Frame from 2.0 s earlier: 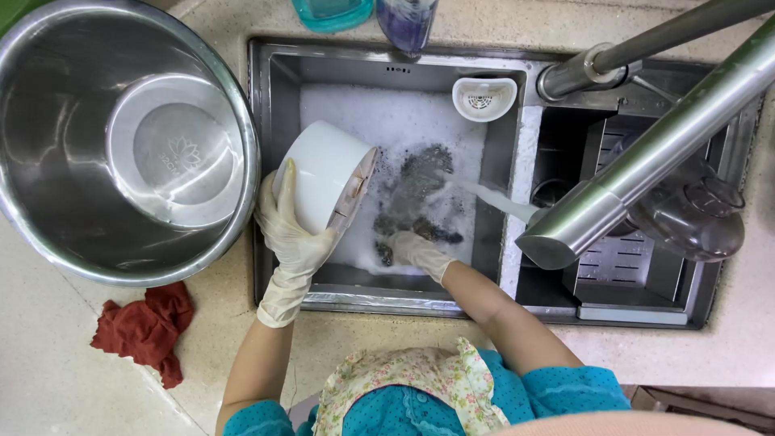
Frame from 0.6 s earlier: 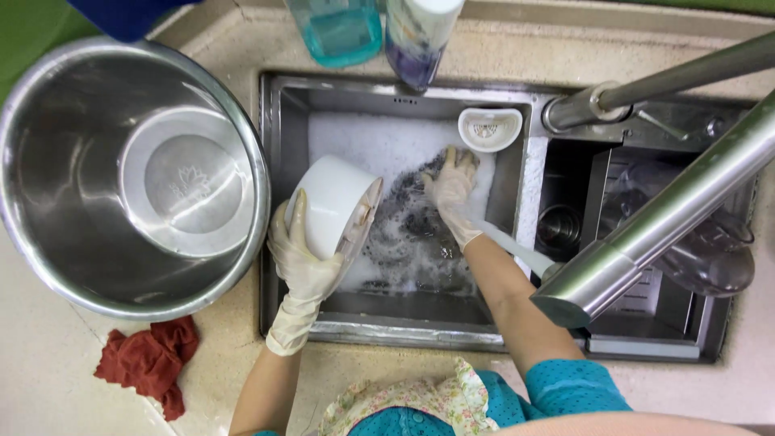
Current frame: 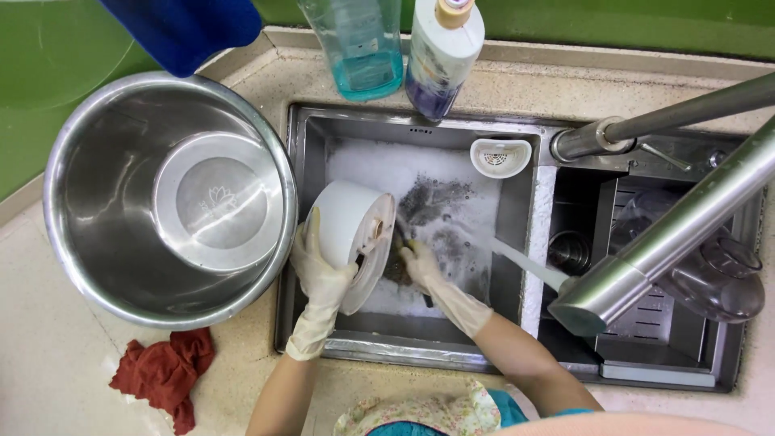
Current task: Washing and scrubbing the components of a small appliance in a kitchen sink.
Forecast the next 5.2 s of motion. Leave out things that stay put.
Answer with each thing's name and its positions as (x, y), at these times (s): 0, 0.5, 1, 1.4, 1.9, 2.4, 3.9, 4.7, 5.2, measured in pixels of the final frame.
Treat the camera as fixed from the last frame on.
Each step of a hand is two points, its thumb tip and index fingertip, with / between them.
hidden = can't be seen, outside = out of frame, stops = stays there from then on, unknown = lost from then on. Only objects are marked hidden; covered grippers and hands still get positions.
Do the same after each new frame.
white juicer bowl housing: (355, 240) (456, 253) (451, 247) (435, 248) (446, 243) (441, 253) (446, 264) (457, 273) (463, 258)
small cleaning brush with dark handle tip: (418, 276) (441, 264) (476, 246) (473, 249) (502, 272) (481, 249) hidden (463, 243) (456, 241)
left hand: (350, 262)/(315, 210) (435, 250)/(421, 192) (449, 261)/(419, 207) (445, 254)/(409, 200) (444, 253)/(411, 200) (453, 259)/(417, 205) (403, 268)/(394, 214) (415, 262)/(425, 210) (425, 251)/(428, 200)
right hand: (403, 250)/(401, 246) (525, 266)/(523, 251) (486, 259)/(484, 256) (478, 258)/(465, 243) (485, 251)/(474, 232) (490, 266)/(476, 243) (495, 260)/(490, 253) (471, 268)/(453, 245) (467, 258)/(450, 237)

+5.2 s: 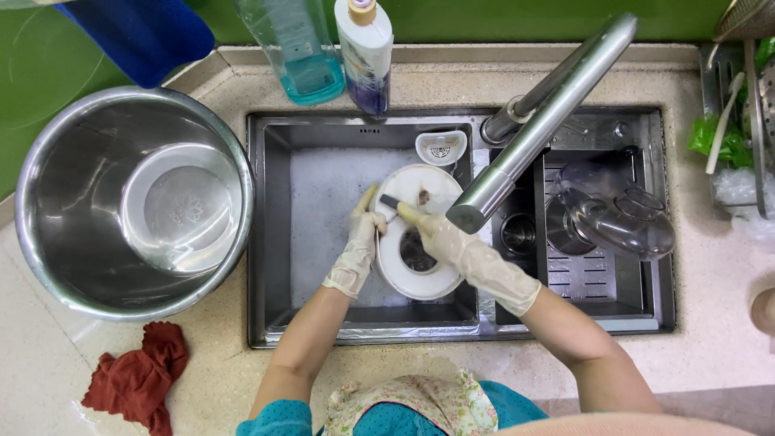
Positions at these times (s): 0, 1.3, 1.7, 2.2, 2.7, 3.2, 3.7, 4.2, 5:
white juicer bowl housing: (419, 231) (371, 188) (374, 187) (389, 195) (461, 200) (413, 238) (377, 239) (410, 201) (404, 196)
small cleaning brush with dark handle tip: (406, 210) (436, 235) (411, 268) (423, 250) (468, 256) (454, 245) (440, 233) hidden hidden
left hand: (383, 227)/(383, 185) (359, 220)/(313, 167) (364, 217)/(314, 164) (372, 224)/(330, 173) (451, 225)/(476, 180) (409, 289)/(454, 284) (351, 220)/(316, 202) (412, 227)/(403, 179) (406, 223)/(392, 173)
right hand: (417, 223)/(401, 207) (432, 256)/(422, 237) (423, 271)/(413, 256) (427, 244)/(416, 227) (458, 258)/(455, 249) (460, 234)/(460, 227) (424, 237)/(427, 218) (434, 246)/(430, 235) (426, 216)/(424, 222)

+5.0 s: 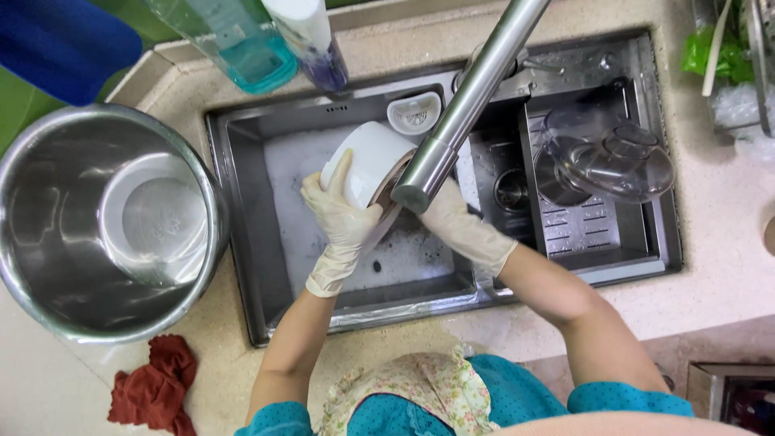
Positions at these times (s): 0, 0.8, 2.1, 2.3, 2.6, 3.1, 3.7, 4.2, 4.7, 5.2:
white juicer bowl housing: (369, 176) (390, 206) (402, 235) (385, 223) (368, 206) (378, 212) (376, 204) (368, 203) (367, 196) (382, 203)
small cleaning brush with dark handle tip: hidden hidden (369, 165) (386, 175) (404, 210) (400, 209) (405, 210) (392, 210) (377, 208) (391, 223)
left hand: (377, 203)/(351, 153) (353, 215)/(338, 173) (371, 216)/(360, 193) (349, 217)/(338, 199) (354, 227)/(320, 201) (359, 230)/(330, 205) (343, 218)/(332, 196) (331, 216)/(343, 199) (360, 222)/(317, 199) (372, 224)/(333, 192)
right hand: (398, 191)/(400, 198) (390, 209)/(390, 201) (384, 176)/(381, 127) (406, 208)/(393, 190) (411, 217)/(405, 205) (408, 216)/(400, 202) (418, 226)/(407, 208) (405, 233)/(393, 201) (375, 212)/(369, 205) (398, 220)/(392, 212)

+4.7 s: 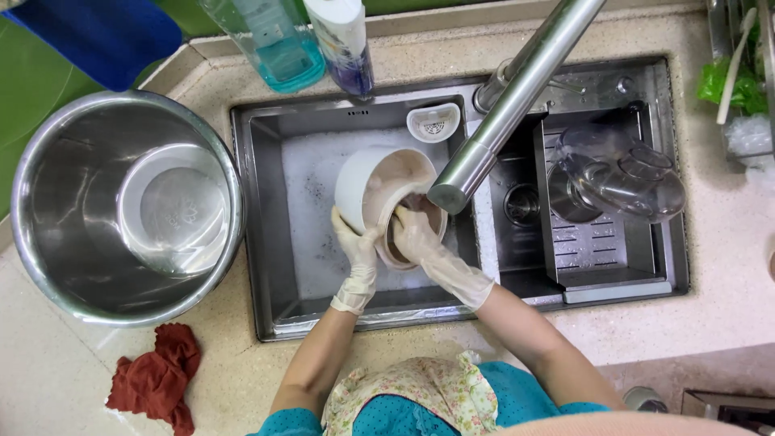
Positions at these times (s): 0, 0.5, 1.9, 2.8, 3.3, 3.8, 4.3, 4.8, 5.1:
white juicer bowl housing: (389, 203) (404, 211) (379, 216) (380, 210) (386, 219) (378, 212) (368, 206) (388, 197) (378, 200)
small cleaning brush with dark handle tip: (397, 216) (411, 232) hidden (398, 205) (401, 208) (422, 226) (398, 212) (429, 238) (417, 265)
thin metal faucet lever: (567, 86) (567, 86) (573, 96) (562, 105) stops
left hand: (380, 227)/(340, 202) (393, 230)/(357, 196) (337, 231)/(345, 223) (350, 233)/(319, 215) (354, 236)/(333, 210) (348, 235)/(319, 205) (333, 227)/(340, 204) (365, 235)/(332, 180) (354, 230)/(322, 187)
right hand: (395, 219)/(389, 212) (419, 229)/(413, 220) (592, 78)/(595, 77) (425, 230)/(406, 200) (430, 228)/(408, 204) (430, 239)/(420, 224) (436, 235)/(406, 204) (429, 241)/(443, 243) (432, 272)/(413, 262)

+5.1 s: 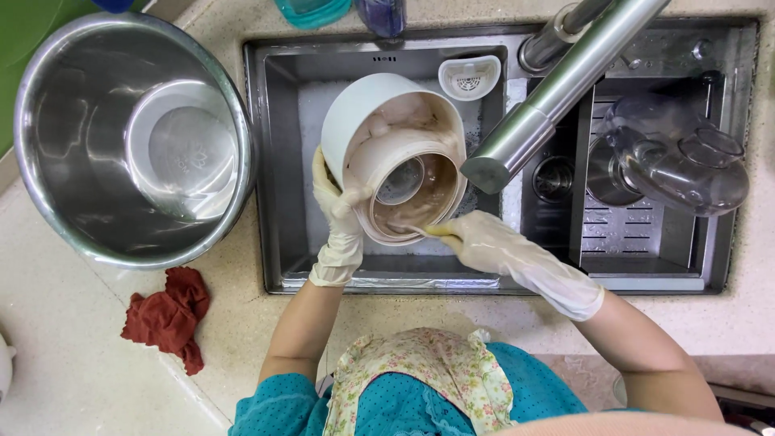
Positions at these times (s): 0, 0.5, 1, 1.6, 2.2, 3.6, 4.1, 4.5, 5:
white juicer bowl housing: (394, 159) (375, 146) (379, 156) (402, 180) (423, 209) (430, 216) (418, 215) stops
small cleaning brush with dark handle tip: (430, 233) (424, 226) (432, 230) (459, 173) (445, 192) (456, 195) (510, 144) (477, 182) (519, 234)
left hand: (365, 191)/(333, 139) (342, 186)/(311, 135) (350, 190)/(318, 133) (372, 215)/(339, 149) (402, 223)/(379, 167) (404, 226)/(384, 170) (385, 227)/(370, 172) (375, 240)/(366, 175) (382, 243)/(363, 178)
right hand: (445, 242)/(425, 229) (469, 238)/(427, 221) (485, 237)/(434, 225) (487, 197)/(472, 172) (482, 216)/(449, 185) (488, 209)/(456, 190) (531, 175)/(525, 176) (484, 205)/(478, 187) (525, 245)/(527, 212)

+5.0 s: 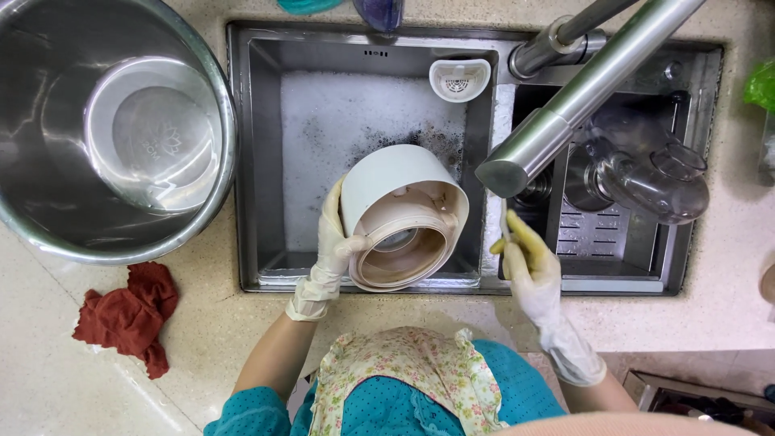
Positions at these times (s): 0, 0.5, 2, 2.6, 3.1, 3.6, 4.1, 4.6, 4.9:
white juicer bowl housing: (403, 217) (422, 221) (425, 221) (430, 226) (438, 225) (428, 228) (438, 223) (434, 224) (415, 231)
small cleaning brush with dark handle tip: (504, 236) (473, 217) (461, 220) (468, 225) (483, 231) (474, 218) (484, 225) (468, 227) (467, 231)
left hand: (369, 241)/(350, 174) (403, 261)/(367, 195) (412, 261)/(373, 193) (414, 259)/(378, 187) (416, 264)/(387, 191) (411, 261)/(378, 188) (423, 269)/(385, 196) (419, 269)/(378, 195) (389, 266)/(362, 200)
right hand: (509, 248)/(512, 215) (490, 234)/(470, 208) (485, 244)/(462, 215) (492, 250)/(471, 212) (512, 259)/(482, 222) (502, 259)/(478, 211) (508, 248)/(491, 220) (479, 247)/(470, 220) (478, 248)/(465, 228)

